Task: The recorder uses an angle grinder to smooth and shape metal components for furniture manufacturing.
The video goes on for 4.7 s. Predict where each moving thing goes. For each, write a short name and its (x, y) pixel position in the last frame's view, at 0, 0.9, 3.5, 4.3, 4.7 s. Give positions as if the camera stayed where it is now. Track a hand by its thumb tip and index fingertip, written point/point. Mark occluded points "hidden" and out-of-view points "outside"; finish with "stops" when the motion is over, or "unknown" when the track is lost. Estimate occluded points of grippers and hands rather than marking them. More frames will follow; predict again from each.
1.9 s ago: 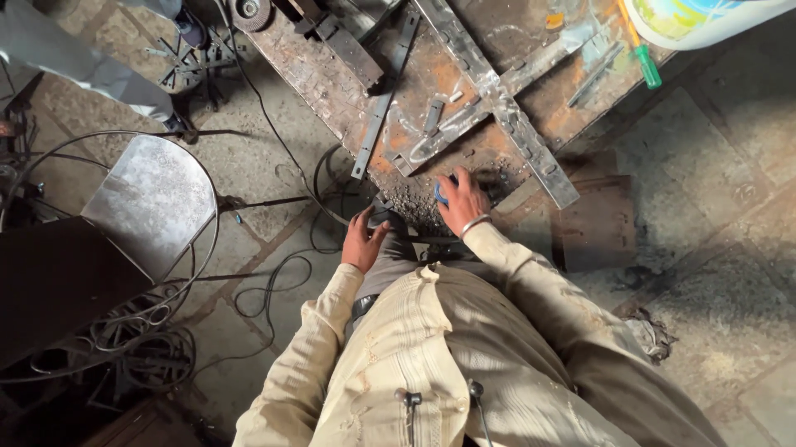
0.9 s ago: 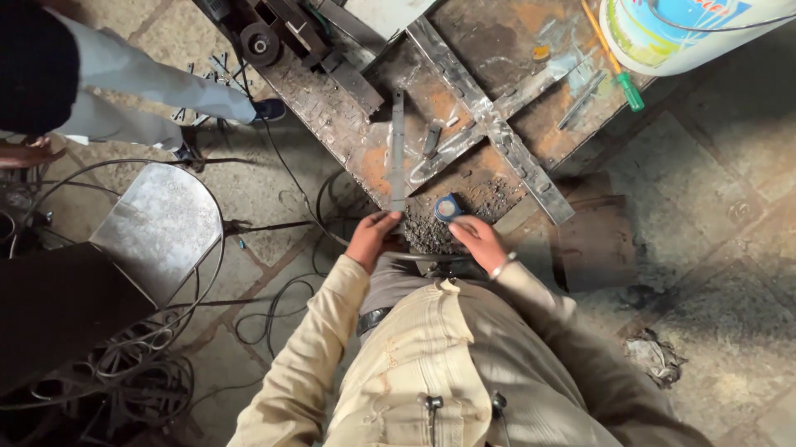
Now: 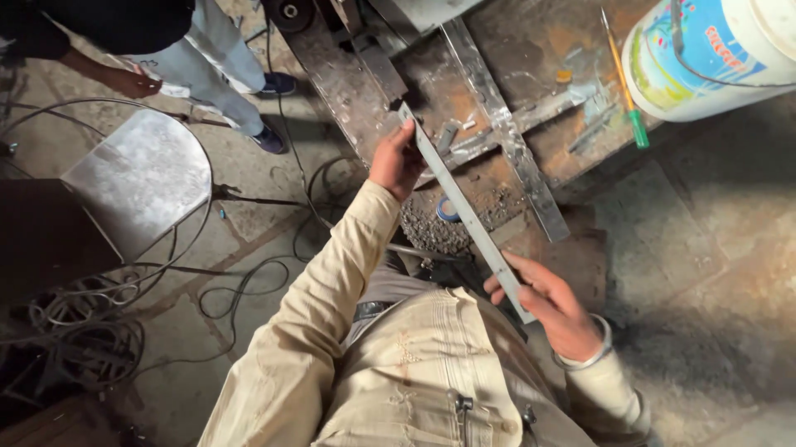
long flat metal strip with holes: (465, 214) (480, 196) (446, 175) (470, 187) (515, 194)
left hand: (407, 120)/(420, 126) (434, 104)/(454, 103) (432, 164)/(433, 168) (460, 183)/(463, 197) (438, 192)/(441, 193)
right hand: (509, 290)/(494, 258) (488, 284)/(517, 239) (523, 230)/(511, 224) (499, 258)/(528, 235) (513, 238)/(526, 238)

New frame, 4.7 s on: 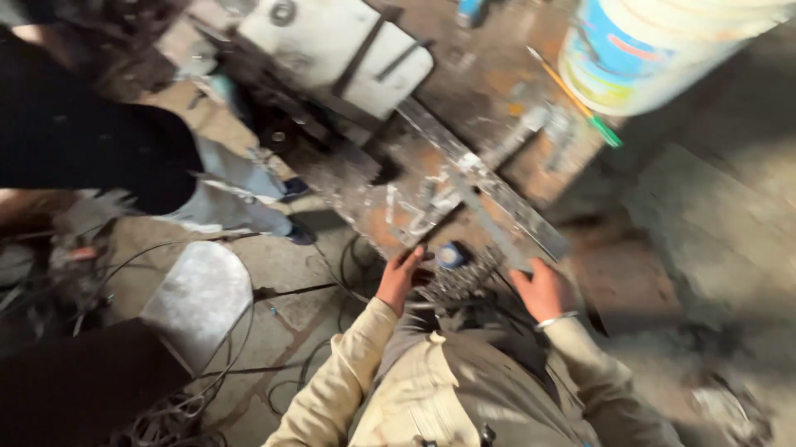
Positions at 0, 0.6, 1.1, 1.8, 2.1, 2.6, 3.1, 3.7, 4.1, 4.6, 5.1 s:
long flat metal strip with holes: (493, 228) (479, 176) (483, 180) (480, 174) (497, 180) (502, 188) (499, 181) (439, 210) stops
left hand: (417, 248)/(424, 247) (374, 307)/(380, 311) (375, 290)/(380, 292) (382, 305)/(387, 306) (372, 311)/(375, 313) (367, 297)/(371, 299) (370, 293)/(373, 295) (369, 298)/(373, 300) (382, 283)/(382, 284) (403, 269)/(397, 256) (398, 257)/(392, 243)
right hand: (508, 269)/(522, 264) (513, 220)/(521, 208) (513, 228)/(521, 215) (512, 213)/(521, 205) (509, 202)/(522, 196) (512, 207)/(527, 199) (506, 197)/(517, 187) (541, 204)/(552, 199) (539, 266)/(560, 250) (565, 421)/(586, 419) (539, 382)/(559, 374)

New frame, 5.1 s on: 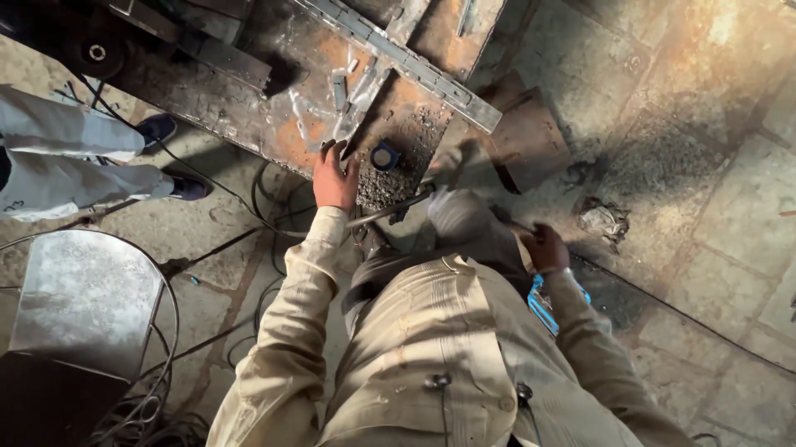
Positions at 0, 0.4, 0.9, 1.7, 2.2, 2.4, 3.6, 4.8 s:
left hand: (355, 157)/(342, 142) (346, 145)/(334, 143) (403, 113)/(391, 116) (438, 159)/(426, 160) (465, 164)/(449, 174) (465, 162)/(459, 174) (367, 164)/(360, 161) (252, 199)/(278, 191)
right hand: (519, 237)/(534, 224) (460, 140)/(469, 118) (455, 124)/(461, 105) (464, 114)/(471, 106) (431, 143)/(444, 126) (430, 146)/(442, 128) (450, 122)/(458, 106) (415, 76)/(424, 56)

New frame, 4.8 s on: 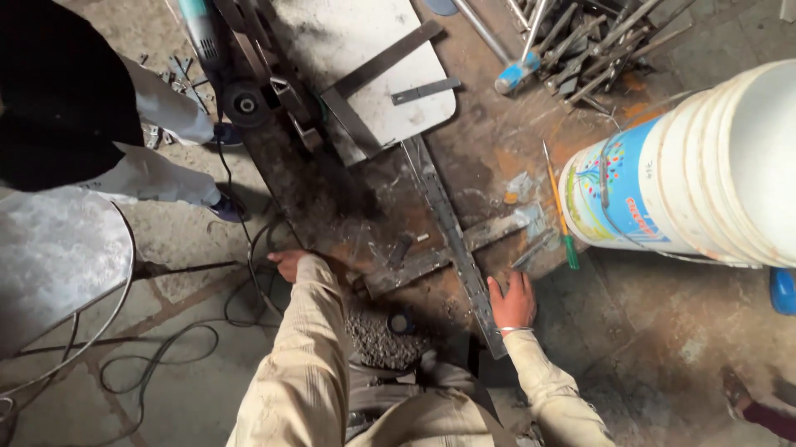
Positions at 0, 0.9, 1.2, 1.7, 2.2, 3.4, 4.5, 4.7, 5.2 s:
short flat metal strip with holes: (425, 91) (404, 98) (407, 101) (474, 159) (411, 287) (449, 329) (453, 351) stops
left hand: (266, 255)/(291, 261) (285, 280)/(321, 287) (284, 279)/(317, 288) (289, 278)/(325, 286) (301, 260)/(302, 269) (413, 298)/(414, 281) (419, 312)/(406, 310) (416, 321)/(406, 318) (410, 307)/(402, 310)
right hand: (490, 279)/(505, 270) (423, 93)/(415, 78) (429, 102)/(428, 89) (478, 162)/(488, 166) (435, 291)/(430, 297) (460, 354)/(449, 324) (466, 366)/(457, 334) stops

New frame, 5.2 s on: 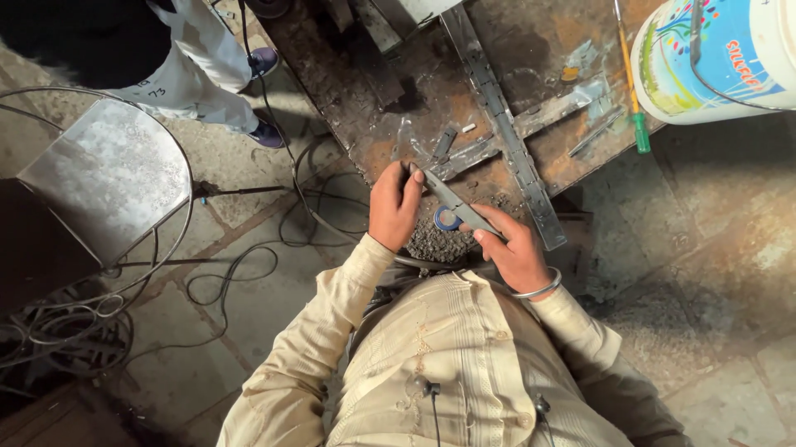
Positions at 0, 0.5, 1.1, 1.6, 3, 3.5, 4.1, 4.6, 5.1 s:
short flat metal strip with holes: (456, 205) (462, 217) (469, 227) (469, 228) (462, 149) (472, 144) (461, 147) (468, 140) (461, 139)
left hand: (420, 173)/(414, 180) (424, 183)/(439, 206) (440, 220)/(442, 220) (435, 198)/(444, 222) (445, 174)/(434, 162) (455, 165)/(447, 147) (431, 178)/(425, 155) (432, 167)/(420, 153) (432, 163)/(421, 152)
right hand: (478, 233)/(471, 207) (491, 244)/(478, 231) (500, 244)/(487, 233) (502, 247)/(487, 236) (537, 201)/(539, 193) (518, 230)/(518, 222) (503, 215)/(503, 209) (504, 205)/(504, 199) (518, 194)/(519, 186)

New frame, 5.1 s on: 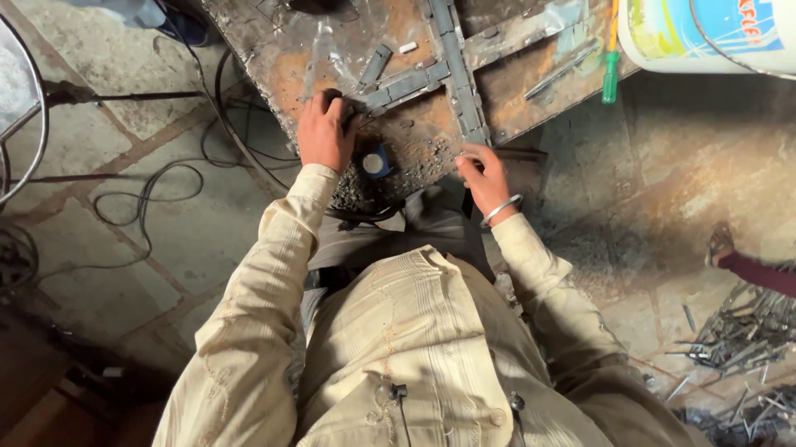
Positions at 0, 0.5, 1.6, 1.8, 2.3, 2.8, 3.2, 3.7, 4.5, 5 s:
short flat metal strip with holes: (396, 91) (379, 88) (343, 84) (346, 98) (343, 64) (278, 48) outside outside outside (129, 150)
teal angle grinder: hidden hidden hidden hidden hidden outside outside outside outside (248, 99)
left hand: (359, 118)/(345, 104) (345, 116)/(334, 94) (316, 119)/(305, 100) (321, 129)/(321, 125) (334, 114)/(342, 112) (302, 77)/(298, 83) outside outside outside (118, 156)/(167, 84)
right hand: (459, 160)/(462, 148) (462, 152)/(467, 135) (475, 206)/(480, 192) (471, 211)/(476, 198) (440, 211)/(443, 195) (435, 226)/(431, 216) (424, 191)/(420, 181) (309, 128)/(317, 125) (191, 24)/(195, 8) (303, 117)/(273, 75)

